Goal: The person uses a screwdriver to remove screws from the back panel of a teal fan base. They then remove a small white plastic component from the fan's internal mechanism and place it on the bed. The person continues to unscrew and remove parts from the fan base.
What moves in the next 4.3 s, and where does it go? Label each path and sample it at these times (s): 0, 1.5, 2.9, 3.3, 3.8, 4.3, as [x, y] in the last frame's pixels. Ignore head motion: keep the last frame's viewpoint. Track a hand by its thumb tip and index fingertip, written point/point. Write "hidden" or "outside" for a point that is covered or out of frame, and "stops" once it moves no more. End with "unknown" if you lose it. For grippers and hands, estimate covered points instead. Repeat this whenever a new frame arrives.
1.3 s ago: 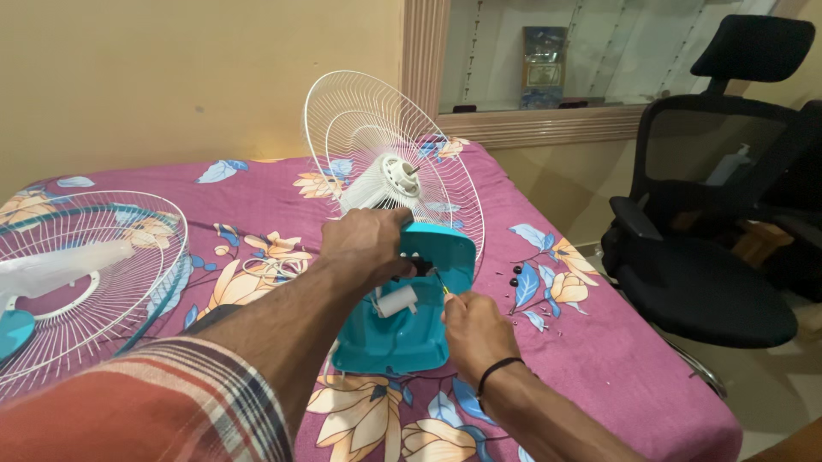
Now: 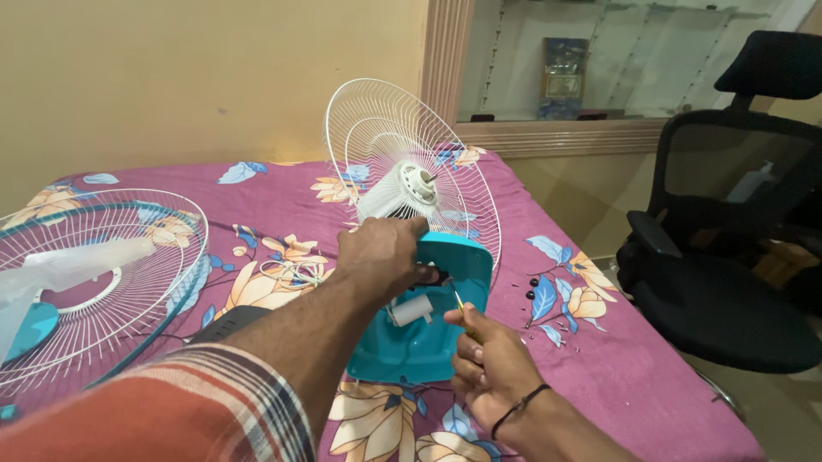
yellow-handled screwdriver: [466, 317] [478, 323] [482, 292] [500, 317] [481, 311] [481, 312]
right hand: [469, 307]/[451, 320] [477, 302]/[457, 307] [482, 304]/[491, 303] [502, 304]/[478, 306] [487, 304]/[460, 302] [484, 303]/[459, 300]

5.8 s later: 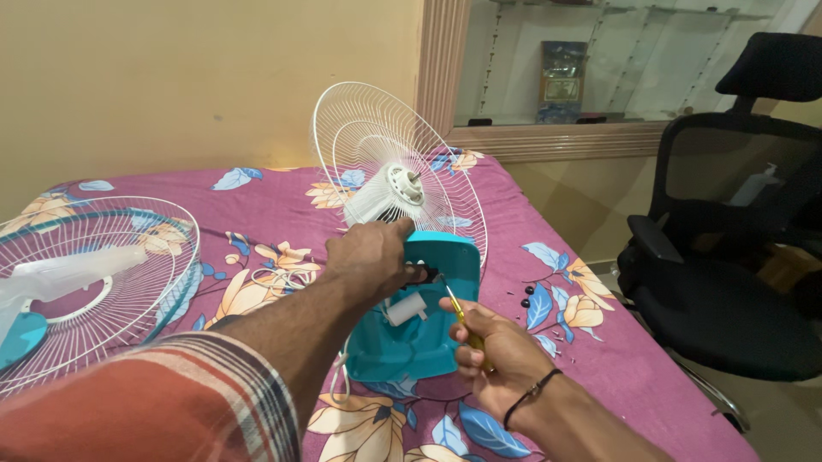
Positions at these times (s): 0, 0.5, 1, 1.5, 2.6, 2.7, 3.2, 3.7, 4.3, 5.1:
yellow-handled screwdriver: [465, 323] [454, 301] [464, 309] [453, 326] [452, 326] [450, 326] [450, 324] [448, 328] [448, 323] [450, 320]
left hand: [425, 278]/[403, 246] [425, 283]/[404, 248] [418, 281]/[400, 245] [405, 281]/[386, 234] stops
right hand: [466, 313]/[447, 307] [459, 316]/[447, 307] [458, 313]/[459, 288] [452, 326]/[436, 317] [457, 320]/[435, 315] [454, 320]/[432, 315] [455, 318]/[433, 315] [454, 324]/[431, 323] [452, 319]/[431, 316] [453, 316]/[436, 312]

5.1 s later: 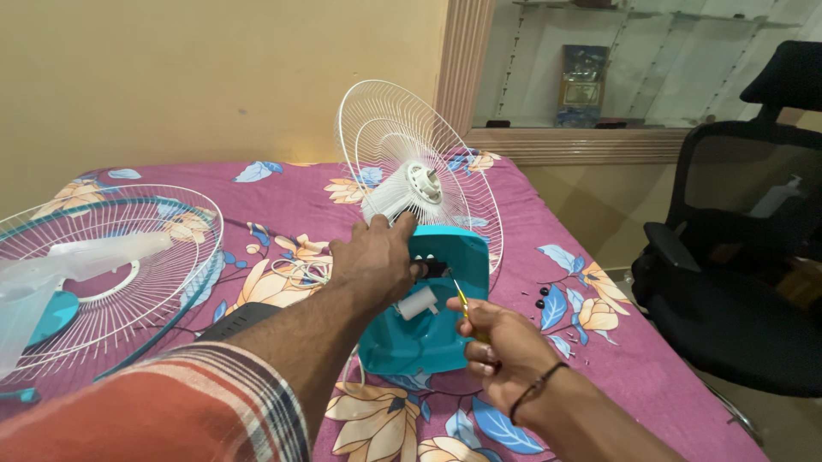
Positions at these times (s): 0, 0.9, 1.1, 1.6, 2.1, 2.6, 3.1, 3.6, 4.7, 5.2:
yellow-handled screwdriver: [467, 314] [478, 306] [472, 329] [467, 321] [463, 300] [474, 277] [467, 312] [461, 313] [470, 294] [469, 300]
right hand: [470, 311]/[453, 306] [471, 312]/[470, 291] [478, 319]/[454, 322] [473, 313]/[448, 309] [459, 304]/[450, 307] [479, 293]/[479, 290] [469, 317]/[453, 319] [466, 318]/[448, 321] [481, 317]/[482, 312] [458, 298]/[460, 307]

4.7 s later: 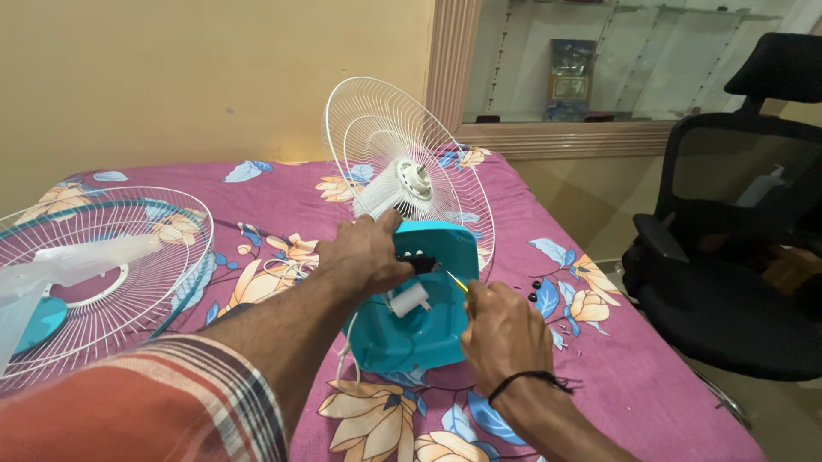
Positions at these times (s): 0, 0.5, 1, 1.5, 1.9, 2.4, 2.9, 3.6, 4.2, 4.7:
yellow-handled screwdriver: [464, 289] [462, 295] [453, 302] [456, 284] [475, 331] [461, 310] [463, 315] [453, 287] [464, 290] [466, 312]
right hand: [475, 311]/[476, 306] [452, 293]/[454, 302] [454, 289]/[436, 292] [457, 300]/[463, 300] [476, 316]/[458, 316] [461, 298]/[451, 280] [460, 295]/[450, 282] [449, 291]/[453, 280] [463, 300]/[459, 298] [466, 304]/[450, 305]

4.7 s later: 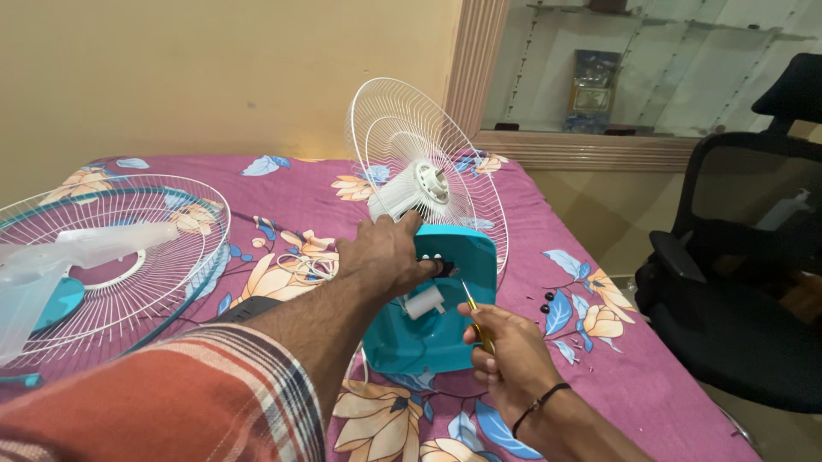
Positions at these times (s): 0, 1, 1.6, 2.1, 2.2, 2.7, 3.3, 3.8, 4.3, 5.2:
yellow-handled screwdriver: [478, 320] [475, 318] [470, 304] [475, 292] [476, 290] [482, 317] [479, 313] [483, 301] [486, 283] [487, 317]
table fan with teal base and white motor: [430, 258] [431, 259] [433, 258] [432, 258] [433, 257] [430, 259] [433, 258] [441, 260] stops
left hand: [440, 271]/[415, 231] [437, 272]/[416, 230] [435, 273]/[416, 229] [432, 277]/[414, 231] [433, 277]/[414, 229] [434, 280]/[412, 230] [434, 278]/[415, 231] [446, 276]/[421, 233] [448, 280]/[431, 230] [448, 277]/[423, 234]
right hand: [478, 312]/[462, 311] [479, 306]/[459, 307] [472, 310]/[460, 305] [487, 321]/[480, 292] [487, 318]/[481, 294] [490, 318]/[473, 315] [479, 306]/[469, 290] [482, 306]/[471, 289] [514, 319]/[490, 286] [488, 305]/[474, 287]

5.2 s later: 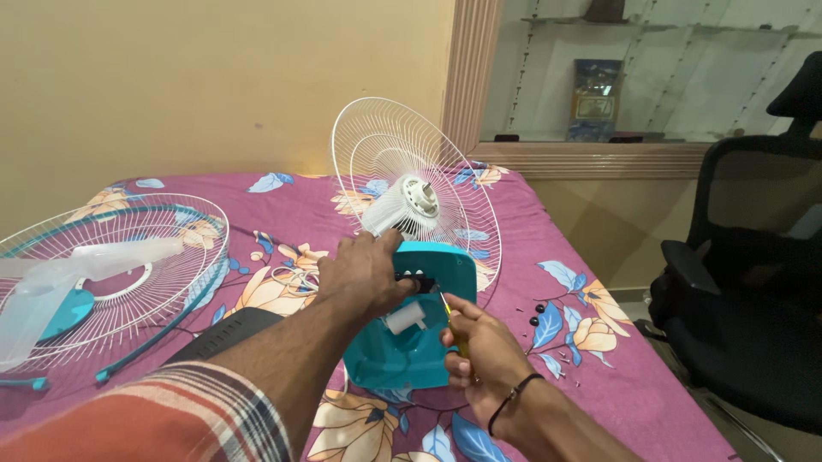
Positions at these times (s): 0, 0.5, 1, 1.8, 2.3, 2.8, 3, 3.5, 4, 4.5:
yellow-handled screwdriver: [456, 330] [457, 329] [457, 325] [456, 324] [452, 316] [452, 305] [463, 323] [464, 343] [463, 338] [450, 321]
right hand: [453, 318]/[446, 300] [458, 321]/[450, 303] [457, 320]/[450, 301] [456, 319]/[446, 300] [451, 314]/[440, 316] [462, 337]/[454, 307] [462, 337]/[461, 311] [461, 317]/[440, 312] [463, 314]/[443, 305] [435, 319]/[430, 320]

